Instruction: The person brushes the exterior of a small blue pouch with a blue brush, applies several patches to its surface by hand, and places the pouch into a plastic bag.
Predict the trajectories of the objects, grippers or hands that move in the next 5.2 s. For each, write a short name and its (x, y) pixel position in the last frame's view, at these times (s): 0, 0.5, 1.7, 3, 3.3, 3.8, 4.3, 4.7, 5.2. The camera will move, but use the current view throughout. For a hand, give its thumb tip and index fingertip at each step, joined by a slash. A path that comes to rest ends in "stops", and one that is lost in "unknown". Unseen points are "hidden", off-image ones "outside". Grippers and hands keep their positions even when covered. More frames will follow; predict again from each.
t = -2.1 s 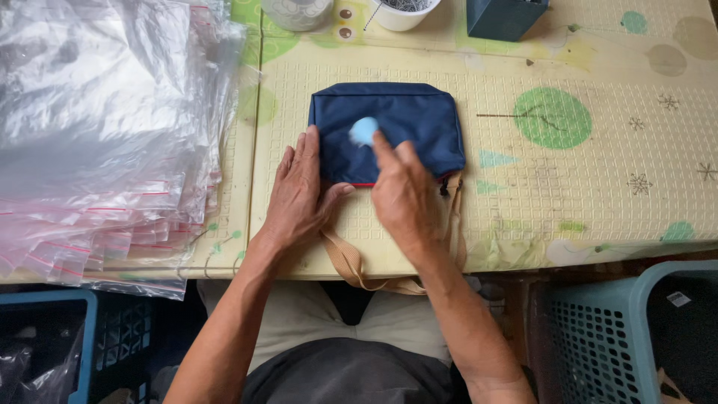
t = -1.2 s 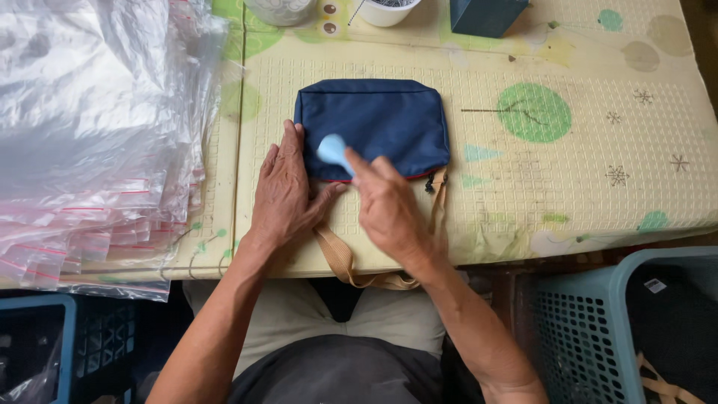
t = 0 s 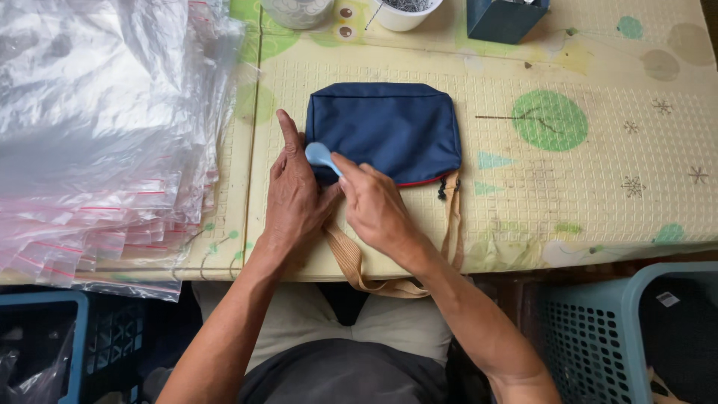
light blue brush: (325, 160) (503, 153) (378, 153) (409, 179) (408, 159) (326, 135) (376, 88) (347, 129) (445, 124)
left hand: (350, 179)/(279, 115) (352, 186)/(337, 147) (341, 174)/(329, 147) (336, 178)/(315, 159) (337, 181)/(315, 159) (339, 180)/(314, 161) (338, 180)/(323, 144) stops
right hand: (343, 179)/(327, 154) (499, 171)/(494, 174) (395, 188)/(392, 150) (424, 218)/(416, 183) (418, 201)/(416, 160) (357, 165)/(334, 133) (393, 124)/(373, 94) (375, 153)/(348, 131) (471, 149)/(447, 132)

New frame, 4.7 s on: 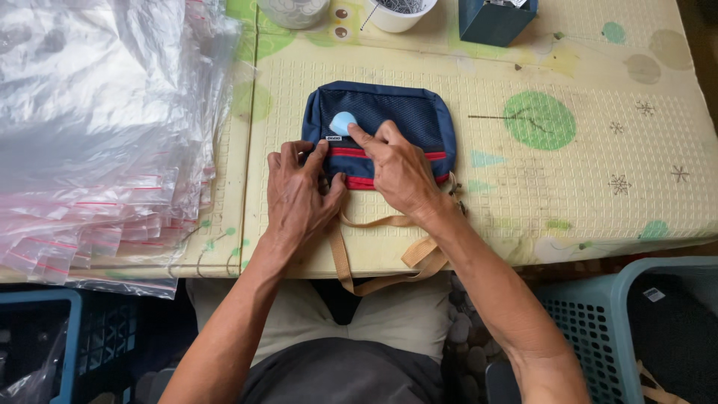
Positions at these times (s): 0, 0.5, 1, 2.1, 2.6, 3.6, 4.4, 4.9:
light blue brush: (348, 127) (444, 123) (462, 166) (386, 121) (361, 98) (366, 73) (478, 98) (423, 221)
left hand: (338, 178)/(325, 142) (340, 178)/(326, 141) (352, 178)/(327, 139) (337, 122)/(334, 99) (343, 133)/(304, 91) (341, 137)/(336, 105) (413, 125)/(412, 99) (394, 112)/(408, 90)
right hand: (375, 151)/(348, 129) (468, 148)/(444, 132) (493, 181)/(471, 166) (397, 144)/(390, 118) (383, 116)/(371, 91) (388, 84)/(377, 72) (488, 119)/(487, 97) (447, 229)/(423, 213)

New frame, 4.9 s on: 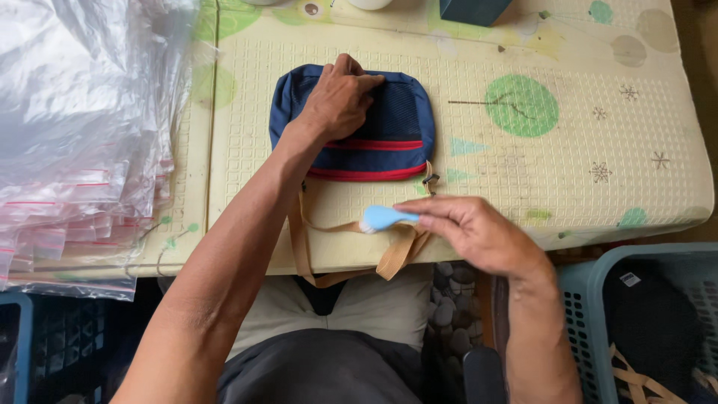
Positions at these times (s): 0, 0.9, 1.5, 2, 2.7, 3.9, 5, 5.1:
navy pouch with red zippers and tan strap: (352, 123) (352, 120) (351, 119) (351, 119) (347, 117) (338, 115) (351, 125) (351, 125)
light blue brush: (390, 218) (508, 145) (478, 134) (480, 136) (478, 146) stops
left hand: (368, 98)/(383, 74) (306, 151)/(312, 143) (300, 141)/(294, 128) (300, 140)/(293, 124) (295, 133)/(291, 114) (278, 117)/(275, 100) (347, 129)/(326, 113) (345, 128)/(325, 112)
right hand: (419, 224)/(395, 207) (513, 175)/(522, 147) (480, 155)/(507, 130) (470, 156)/(496, 134) (434, 21)/(431, 7) unknown

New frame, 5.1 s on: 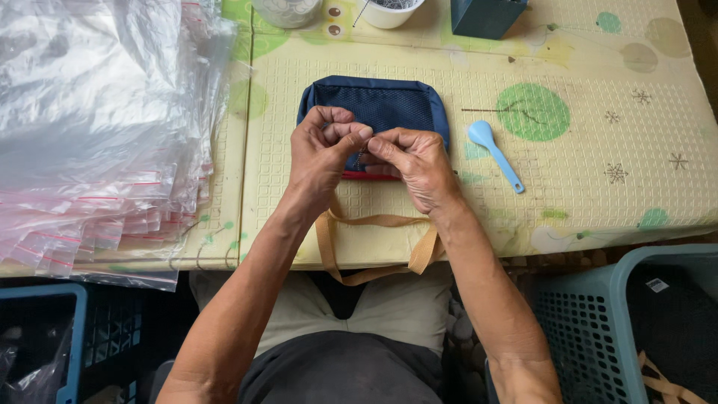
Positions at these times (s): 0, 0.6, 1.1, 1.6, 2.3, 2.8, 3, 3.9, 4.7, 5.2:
left hand: (368, 129)/(350, 117) (354, 118)/(341, 107) (315, 142)/(320, 136) (311, 163)/(319, 150) (351, 173)/(352, 172) (360, 171)/(357, 167) (359, 179)/(361, 171) (352, 141)/(347, 137) (360, 156)/(356, 151) (357, 150)/(354, 146)
right hand: (368, 140)/(367, 144) (364, 132)/(370, 128) outside (328, 177)/(332, 173) (451, 210)/(468, 196) (417, 173)/(429, 167) (408, 179)/(420, 171) (376, 159)/(376, 151) (424, 129)/(429, 109) (385, 186)/(408, 180)

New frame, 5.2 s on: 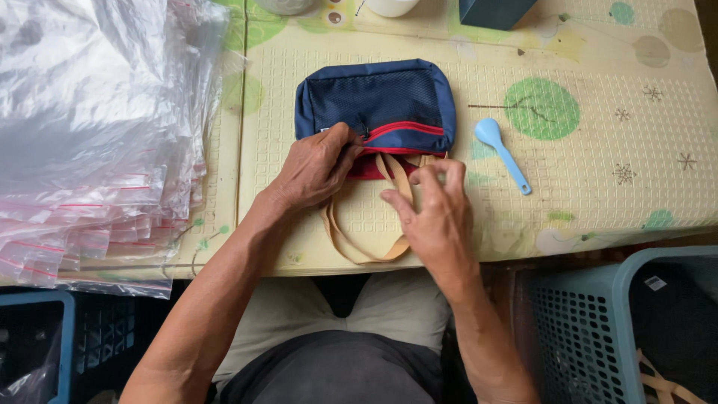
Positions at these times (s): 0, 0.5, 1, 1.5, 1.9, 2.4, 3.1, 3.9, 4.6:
left hand: (359, 152)/(356, 148) (364, 160)/(363, 157) (362, 152)/(360, 150) (364, 159)/(364, 156) (357, 149)/(359, 149) (340, 128)/(352, 129) (372, 175)/(369, 158) (361, 158)/(357, 154) (369, 165)/(363, 162)
right hand: (390, 192)/(414, 185) (417, 146)/(420, 142) (416, 155)/(453, 121) (411, 153)/(420, 151) (418, 150)/(442, 110) (337, 188)/(344, 182) (395, 166)/(407, 156) (406, 155)/(429, 129) (427, 148)/(434, 113)

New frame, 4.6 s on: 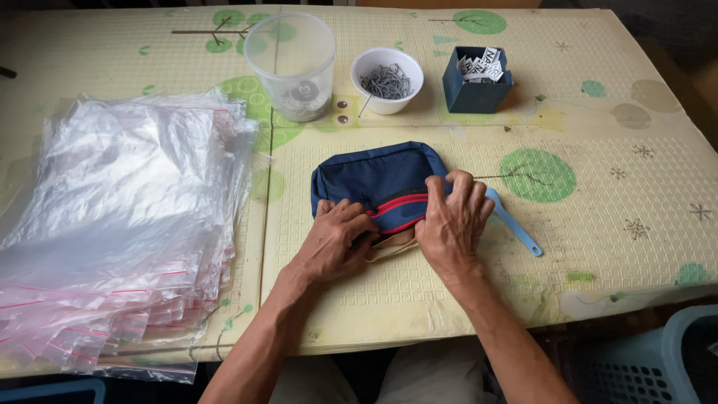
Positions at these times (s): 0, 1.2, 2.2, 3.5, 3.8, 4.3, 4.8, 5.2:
left hand: (378, 239)/(371, 237) (374, 227)/(371, 228) (372, 225)/(368, 221) (367, 225)/(364, 221) stops
right hand: (431, 219)/(432, 190) (415, 220)/(420, 189) (360, 276)/(385, 228) (397, 228)/(400, 219) (398, 225)/(403, 218) (391, 228)/(397, 224) (397, 223)/(401, 224) (374, 232)/(388, 228)

